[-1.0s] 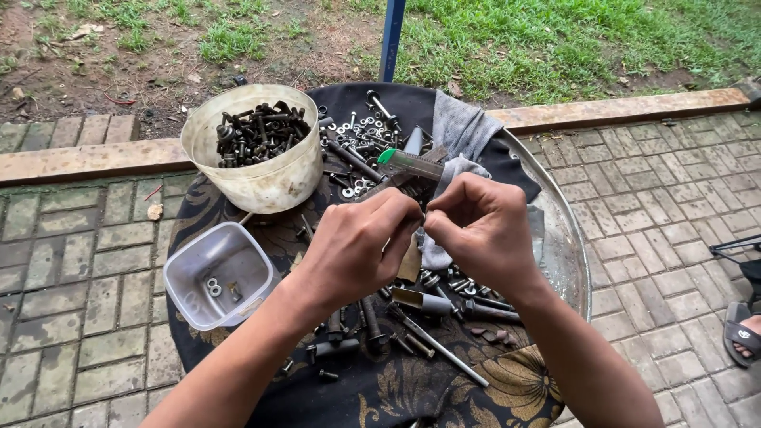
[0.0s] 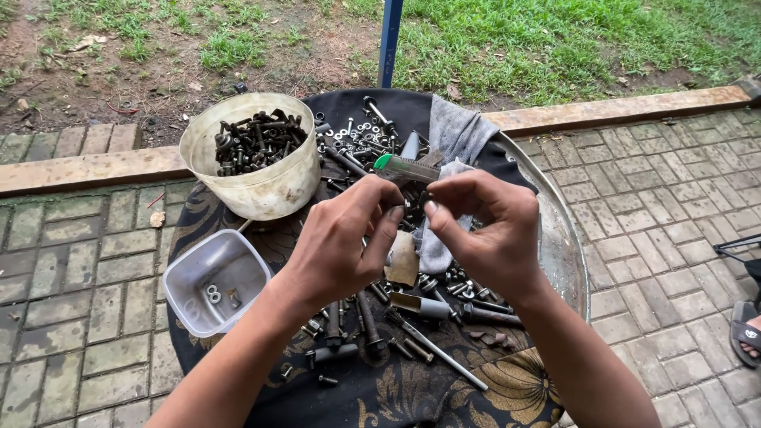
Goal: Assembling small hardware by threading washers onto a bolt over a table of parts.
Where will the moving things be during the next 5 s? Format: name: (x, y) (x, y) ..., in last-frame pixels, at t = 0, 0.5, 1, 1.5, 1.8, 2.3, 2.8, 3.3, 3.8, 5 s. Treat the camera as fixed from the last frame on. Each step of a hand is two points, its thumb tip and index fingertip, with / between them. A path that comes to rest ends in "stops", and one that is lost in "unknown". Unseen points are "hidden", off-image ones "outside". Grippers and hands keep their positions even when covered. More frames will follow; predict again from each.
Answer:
small dark bolt: (428, 197) (417, 216) (417, 223) (422, 226) (425, 222) (423, 224) (427, 225) (431, 227) (434, 226) (418, 210)
small metal washer: (404, 204) (411, 217) (412, 221) (417, 227) (420, 225) (418, 224) (420, 223) (423, 225) (414, 226) (407, 215)
left hand: (401, 209)/(401, 207) (407, 219)/(406, 216) (405, 226)/(404, 223) (412, 231)/(409, 228) (413, 232)/(407, 230) (409, 231)/(408, 227) (412, 226)/(418, 225) (415, 227)/(420, 221) (407, 232)/(406, 225) (404, 208)/(416, 208)
right hand: (429, 204)/(430, 192) (426, 221)/(422, 213) (423, 226)/(416, 221) (430, 229)/(421, 224) (433, 225)/(425, 221) (427, 230)/(426, 227) (443, 201)/(446, 196) (426, 228)/(426, 222) (439, 233)/(446, 234) (419, 221)/(418, 214)

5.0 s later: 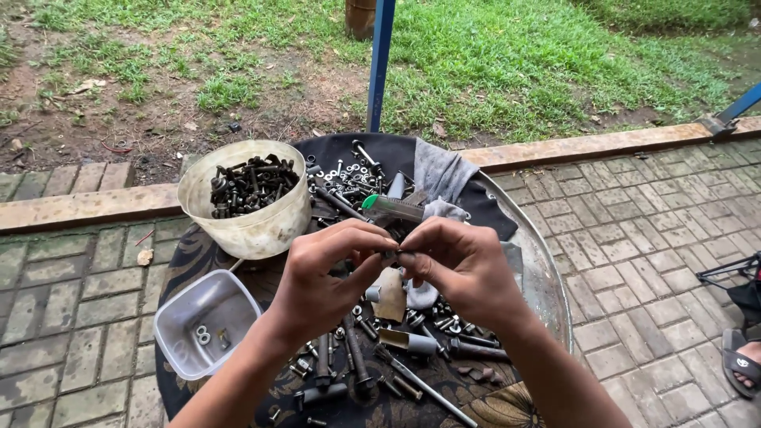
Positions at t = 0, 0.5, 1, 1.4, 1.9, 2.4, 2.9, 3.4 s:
small dark bolt: (401, 250) (401, 251) (404, 265) (403, 266) (408, 266) stops
small metal washer: (390, 256) (390, 250) (390, 262) (393, 265) (399, 270) stops
left hand: (387, 248)/(398, 249) (389, 249)/(393, 245) (391, 255)/(392, 256) (393, 258)/(394, 260) (398, 265)/(403, 263) (398, 269)/(406, 266) (396, 264)/(400, 264) (398, 269)/(390, 270)
right hand: (402, 260)/(401, 253) (408, 258)/(406, 255) (410, 274)/(416, 262) (410, 270)/(410, 261) (414, 274)/(410, 263) (418, 273)/(424, 261) (412, 279)/(420, 267) (410, 269)/(430, 262)

